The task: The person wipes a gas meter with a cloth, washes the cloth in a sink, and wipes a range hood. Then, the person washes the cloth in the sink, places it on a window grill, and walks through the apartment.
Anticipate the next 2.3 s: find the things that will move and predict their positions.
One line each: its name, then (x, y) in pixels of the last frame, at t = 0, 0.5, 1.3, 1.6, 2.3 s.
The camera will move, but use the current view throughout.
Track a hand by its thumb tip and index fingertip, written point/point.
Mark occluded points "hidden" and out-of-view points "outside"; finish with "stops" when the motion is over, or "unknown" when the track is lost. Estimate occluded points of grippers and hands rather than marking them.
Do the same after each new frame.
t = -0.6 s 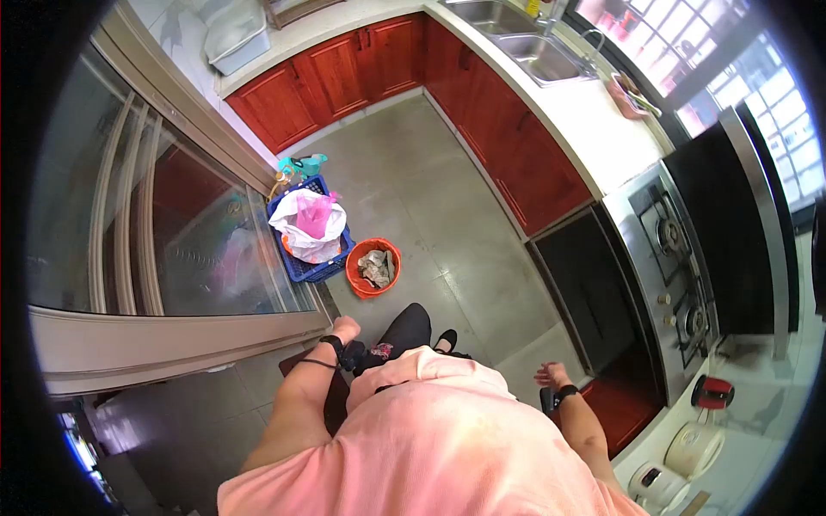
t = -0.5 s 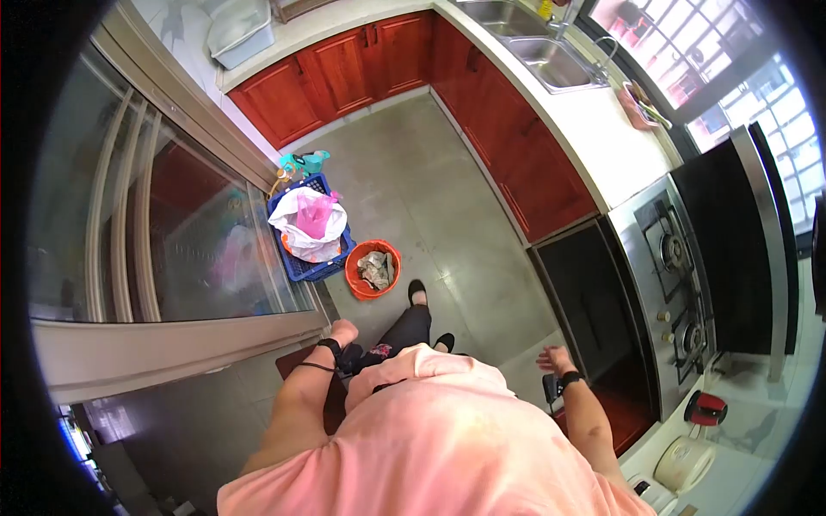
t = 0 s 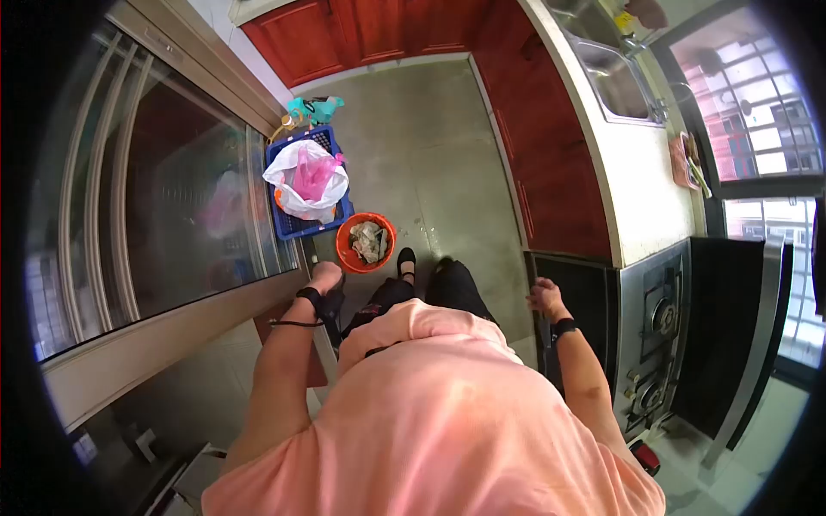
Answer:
left hand: (335, 273)/(333, 276) (342, 284)/(337, 286) (360, 276)/(359, 281) (365, 304)/(362, 307) (362, 297)/(360, 298)
right hand: (535, 289)/(537, 279) (576, 202)/(583, 192) (558, 194)/(557, 187) (564, 180)/(571, 172) (575, 169)/(572, 169)

